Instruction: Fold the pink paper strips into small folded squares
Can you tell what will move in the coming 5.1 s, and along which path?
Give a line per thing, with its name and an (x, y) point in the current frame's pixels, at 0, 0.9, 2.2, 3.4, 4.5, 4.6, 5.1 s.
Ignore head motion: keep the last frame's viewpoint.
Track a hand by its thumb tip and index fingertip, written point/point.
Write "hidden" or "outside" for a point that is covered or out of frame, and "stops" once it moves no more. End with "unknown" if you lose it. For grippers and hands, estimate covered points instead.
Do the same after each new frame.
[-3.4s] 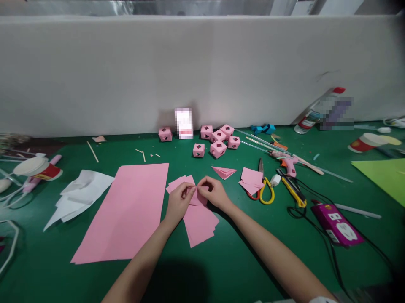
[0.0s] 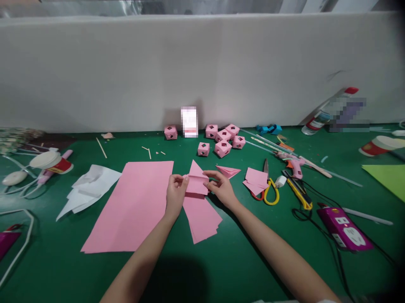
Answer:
pink paper piece with diagonal fold: (197, 180) (200, 184) (199, 191) (199, 195) (201, 199) (203, 199) (206, 189)
left hand: (188, 178)/(184, 179) (197, 184)/(195, 184) (194, 183)/(195, 184) (196, 185)/(196, 187) (194, 189)/(195, 191) (193, 189)/(194, 191) (188, 180)/(189, 182)
right hand: (204, 183)/(204, 174) (206, 179)/(204, 176) (200, 187)/(200, 180) (206, 184)/(206, 184) (202, 187)/(202, 189) (203, 185)/(203, 188) (210, 178)/(211, 181)

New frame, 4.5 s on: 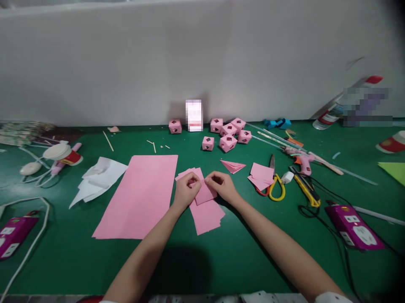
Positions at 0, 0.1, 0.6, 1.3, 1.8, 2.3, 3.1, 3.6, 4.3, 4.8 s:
pink paper piece with diagonal fold: (205, 193) (206, 193) (209, 183) (204, 194) (202, 184) (205, 193) (212, 181) (210, 183) (205, 184) (203, 179)
left hand: (198, 183)/(199, 185) (197, 183)/(198, 185) (192, 174)/(193, 175) (201, 181)/(202, 183) (195, 176)/(195, 178) (200, 183)/(201, 185) (201, 185)/(203, 177) (203, 186)/(203, 170) (205, 189)/(204, 172) (200, 178)/(199, 180)
right hand: (205, 181)/(206, 183) (207, 179)/(207, 183) (214, 172)/(215, 175) (206, 183)/(206, 185) (215, 170)/(215, 170) (204, 181)/(204, 183) (215, 170)/(215, 172) (210, 174)/(212, 174) (207, 177)/(206, 176) (209, 175)/(207, 181)

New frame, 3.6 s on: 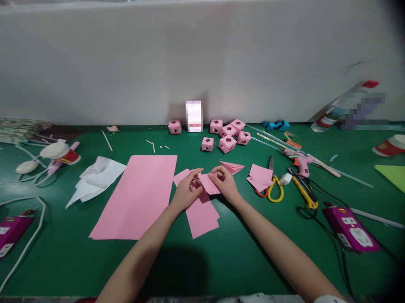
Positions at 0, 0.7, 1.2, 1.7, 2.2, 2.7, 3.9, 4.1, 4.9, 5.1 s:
pink paper piece with diagonal fold: (209, 183) (204, 185) (203, 179) (205, 176) (203, 185) (204, 187) (205, 189) (204, 189) (204, 188) (207, 186)
left hand: (203, 186)/(203, 170) (205, 190)/(203, 172) (200, 179)/(199, 180) (196, 176)/(196, 175) (191, 176)/(191, 171) unknown
right hand: (210, 175)/(212, 174) (206, 177)/(206, 177) (209, 176)/(207, 181) (210, 175)/(210, 175) (212, 184)/(208, 174) (207, 180)/(210, 179) (210, 179)/(208, 177) (210, 179)/(208, 177) (209, 181)/(210, 174) (211, 176)/(213, 168)

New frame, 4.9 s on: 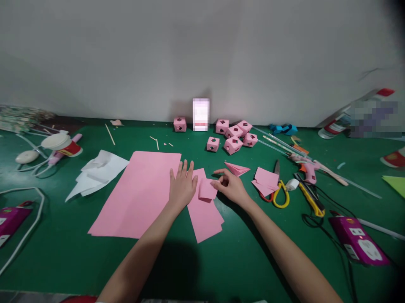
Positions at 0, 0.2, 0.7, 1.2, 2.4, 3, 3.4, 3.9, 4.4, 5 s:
pink paper piece with diagonal fold: (208, 189) (211, 187) (213, 184) (213, 187) (210, 185) (212, 190) (209, 192) (207, 197) (208, 197) (205, 198)
left hand: (196, 176)/(193, 163) (195, 176)/(194, 162) (204, 199)/(201, 178) (204, 198)/(202, 177) (204, 197)/(201, 176) (205, 201)/(213, 197) (202, 192)/(203, 184) (205, 194)/(207, 194) stops
right hand: (213, 182)/(214, 175) (216, 177)/(217, 169) (217, 177)/(218, 171) (219, 182)/(220, 175) (217, 189)/(219, 180) (215, 191)/(214, 183) (214, 194)/(210, 188) (209, 193)/(209, 192) (214, 190)/(214, 192) (210, 192)/(209, 193)

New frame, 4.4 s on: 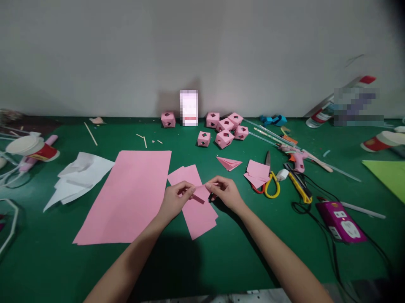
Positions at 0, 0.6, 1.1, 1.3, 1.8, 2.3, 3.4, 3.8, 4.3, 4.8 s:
pink paper piece with diagonal fold: (201, 194) (197, 195) (199, 194) (199, 194) (200, 192) (203, 188) (204, 187) (228, 172) (230, 167) (230, 163)
left hand: (195, 189)/(195, 193) (196, 190)/(198, 193) (196, 191)/(197, 193) (196, 191)/(197, 194) (193, 189)/(193, 193) (193, 186)/(192, 189) (191, 185)/(191, 187) (190, 183)/(189, 186) (186, 183)/(186, 180) (184, 182)/(183, 174)
right hand: (207, 186)/(207, 188) (202, 189)/(201, 190) (212, 183)/(210, 184) (211, 181)/(210, 181) (209, 183)/(211, 186) (214, 182)/(215, 183) (217, 177)/(218, 181) (241, 170)/(241, 171) (239, 168)/(242, 168) (230, 173)/(228, 170)

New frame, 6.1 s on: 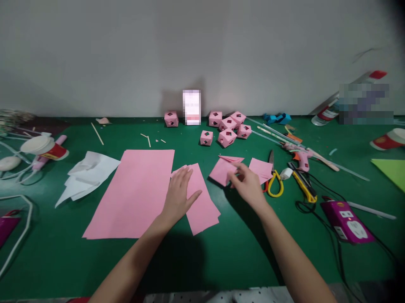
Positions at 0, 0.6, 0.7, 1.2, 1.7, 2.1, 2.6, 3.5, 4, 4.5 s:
small pink paper square: (222, 172) (259, 166) (259, 166) (261, 169) stops
long pink paper strip: (199, 199) (199, 199) (199, 199) (199, 200) (200, 204) (199, 201) (191, 205) (194, 208) stops
left hand: (201, 192)/(195, 171) (202, 195)/(194, 171) (202, 195)/(195, 171) (203, 197)/(198, 171) (204, 196)/(196, 170) (193, 183)/(190, 176) (188, 187)/(190, 179) (198, 189)/(196, 182) (198, 191)/(198, 180) (199, 191)/(199, 181)
right hand: (230, 173)/(230, 165) (266, 165)/(267, 160) (262, 165)/(263, 159) (207, 183)/(207, 174) (203, 188)/(204, 172) (206, 186)/(208, 167) (198, 195)/(194, 185) (202, 190)/(202, 185) stops

